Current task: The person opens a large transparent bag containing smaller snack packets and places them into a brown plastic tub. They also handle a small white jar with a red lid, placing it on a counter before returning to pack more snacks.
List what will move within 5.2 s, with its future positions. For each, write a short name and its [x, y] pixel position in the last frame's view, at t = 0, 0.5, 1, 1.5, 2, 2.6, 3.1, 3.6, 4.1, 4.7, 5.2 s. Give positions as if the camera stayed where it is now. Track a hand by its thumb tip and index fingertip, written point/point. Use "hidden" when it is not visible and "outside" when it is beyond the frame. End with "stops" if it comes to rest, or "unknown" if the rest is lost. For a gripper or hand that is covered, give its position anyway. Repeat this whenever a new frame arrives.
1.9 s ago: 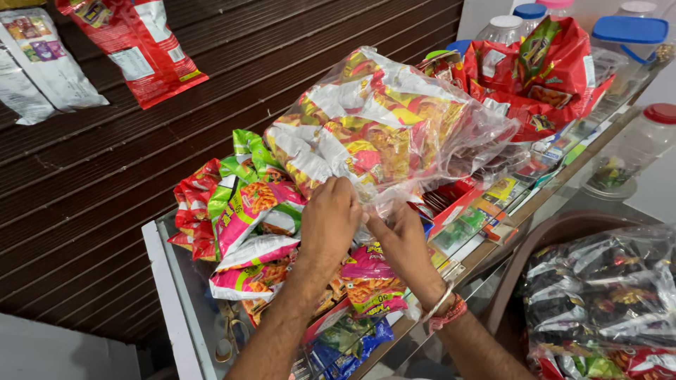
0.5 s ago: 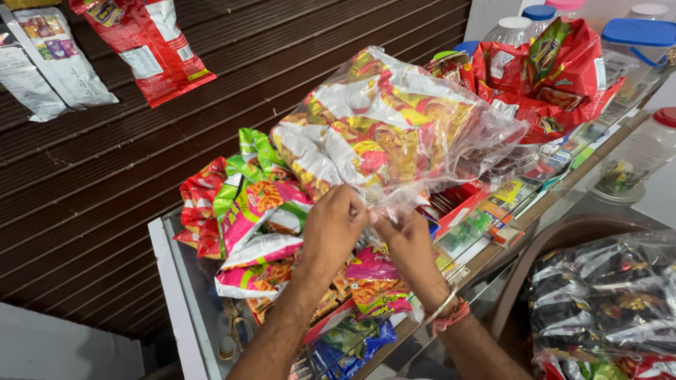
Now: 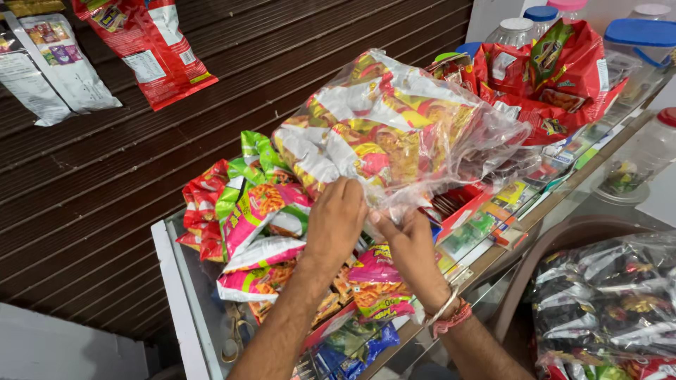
left hand: [363, 202]/[356, 198] [362, 198]/[355, 192] [364, 203]/[359, 200] [369, 206]/[355, 201] [367, 190]/[360, 185] [358, 182]/[347, 182] [356, 183]/[350, 182] [357, 188]/[352, 183] [350, 186]/[349, 181] [365, 209]/[374, 194] [377, 208]/[376, 197]
right hand: [373, 215]/[373, 223] [379, 217]/[377, 210] [373, 213]/[369, 209] [375, 215]/[371, 216] [377, 210]/[379, 220] [381, 217]/[378, 210] [395, 212]/[407, 204] [360, 226]/[361, 217] [375, 229]/[370, 217] [369, 224]/[391, 204] [389, 209]/[395, 205]

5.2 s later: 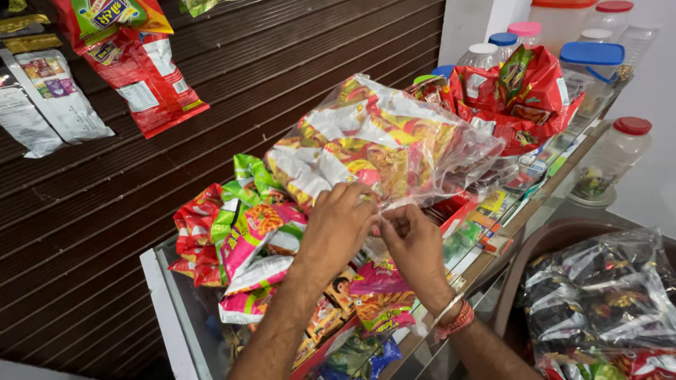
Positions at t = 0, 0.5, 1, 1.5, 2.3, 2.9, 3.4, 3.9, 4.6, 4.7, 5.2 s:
left hand: [373, 220]/[372, 210] [363, 209]/[365, 202] [379, 209]/[373, 205] [379, 220]/[388, 200] [376, 204]/[385, 189] [392, 207]/[398, 193] [394, 203]/[398, 195] [373, 178]/[379, 163] [406, 183]/[416, 165] [405, 182]/[414, 166] [380, 152]/[384, 140]
right hand: [383, 221]/[388, 216] [389, 240]/[393, 236] [386, 233]/[400, 227] [385, 223]/[393, 223] [398, 239]/[405, 241] [395, 232]/[410, 232] [407, 212]/[414, 214] [407, 222]/[414, 230] [415, 198]/[425, 203] [415, 202]/[426, 208] [420, 227]/[429, 231]

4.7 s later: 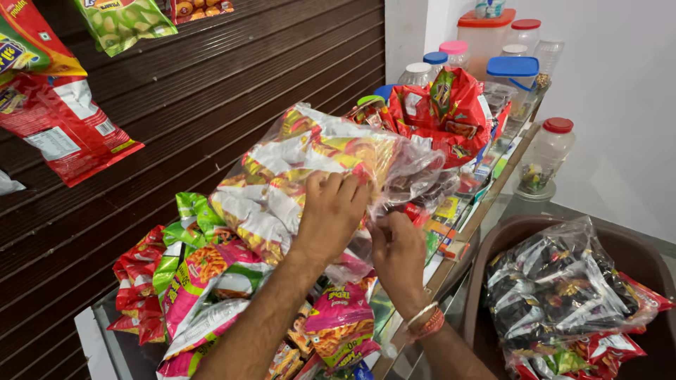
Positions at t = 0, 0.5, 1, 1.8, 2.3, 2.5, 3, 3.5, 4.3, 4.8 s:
large clear bag of yellow snack packets: [315, 179] [320, 182] [317, 185] [314, 185] [317, 183] [313, 183] [315, 187] [320, 188] [324, 190] [321, 196]
left hand: [357, 205]/[364, 189] [328, 177]/[331, 166] [335, 204]/[343, 194] [328, 205]/[333, 189] [365, 212]/[373, 207] [358, 192]/[365, 188] [319, 164]/[326, 156] [317, 156]/[321, 152] [326, 141]/[323, 139] [323, 145]/[320, 149]
right hand: [370, 224]/[381, 229] [378, 248]/[387, 251] [372, 223]/[383, 216] [386, 237]/[397, 233] [383, 239]/[381, 231] [384, 232]/[382, 222] [387, 240]/[382, 230] [407, 256]/[396, 248] [397, 246]/[373, 235] [412, 262]/[403, 253]

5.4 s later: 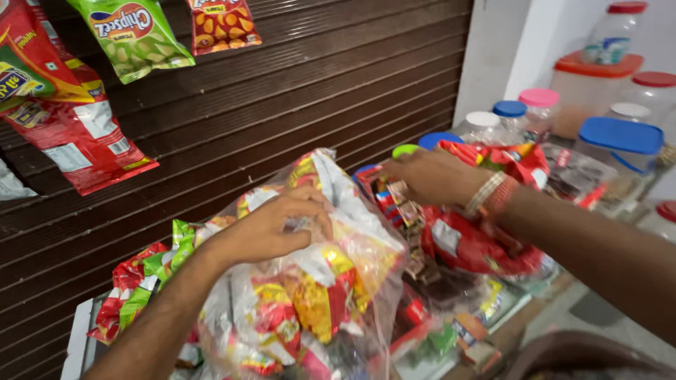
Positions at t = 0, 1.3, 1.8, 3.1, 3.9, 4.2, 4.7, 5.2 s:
large clear bag of yellow snack packets: [301, 269] [298, 227] [243, 232] [261, 216] [272, 228] [284, 263] [263, 303] [263, 303]
small white jar with red lid: hidden hidden hidden hidden [254, 166] [307, 83] [368, 113] [463, 260]
left hand: [311, 239]/[326, 237] [310, 204]/[321, 192] [221, 203]/[223, 206] [242, 194]/[239, 186] [279, 202]/[279, 190] [311, 225]/[321, 209] [345, 215]/[312, 138] [475, 370]/[417, 202]
right hand: [404, 195]/[380, 172] [426, 203]/[407, 179] [425, 203]/[407, 181] [281, 201]/[280, 185] [263, 162]/[257, 139] [299, 62]/[305, 33] [387, 60]/[343, 5] [519, 253]/[420, 119]

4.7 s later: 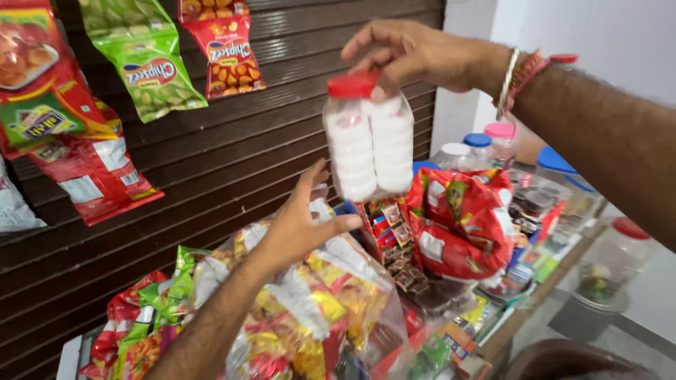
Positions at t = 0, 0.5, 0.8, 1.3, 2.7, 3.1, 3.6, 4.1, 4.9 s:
small white jar with red lid: [369, 139] [453, 229] [644, 350] hidden hidden hidden hidden hidden outside
left hand: [353, 222]/[320, 162] [468, 316]/[415, 203] outside/[587, 287] unknown
right hand: [383, 100]/[347, 60] [487, 219]/[418, 138] outside/[639, 208] unknown

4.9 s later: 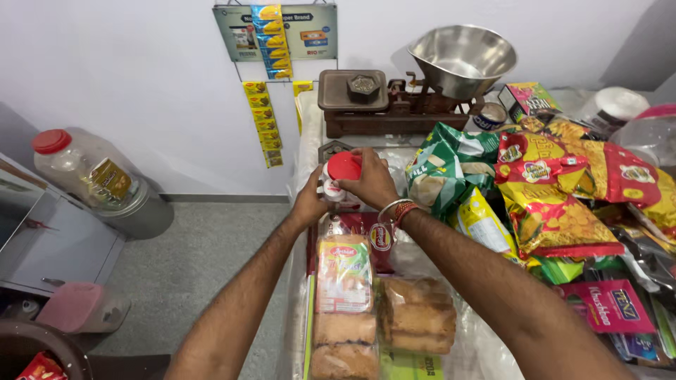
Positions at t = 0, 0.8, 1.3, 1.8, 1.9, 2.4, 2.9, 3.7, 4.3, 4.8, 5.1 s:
small white jar with red lid: [342, 182] [350, 182] [349, 178] [352, 179] [356, 175] [368, 187] [368, 187] [368, 187] hidden hidden hidden
left hand: [335, 205]/[318, 163] [327, 212]/[318, 190] [335, 216]/[329, 203] [335, 214]/[323, 193] [333, 213]/[321, 192] [339, 223]/[331, 199] [346, 300]/[336, 272] outside unknown
right hand: [337, 185]/[356, 151] [343, 180]/[357, 143] [332, 165]/[365, 153] [340, 146]/[375, 147] [350, 143]/[384, 139] [370, 183]/[389, 161] [320, 304]/[327, 282] outside unknown

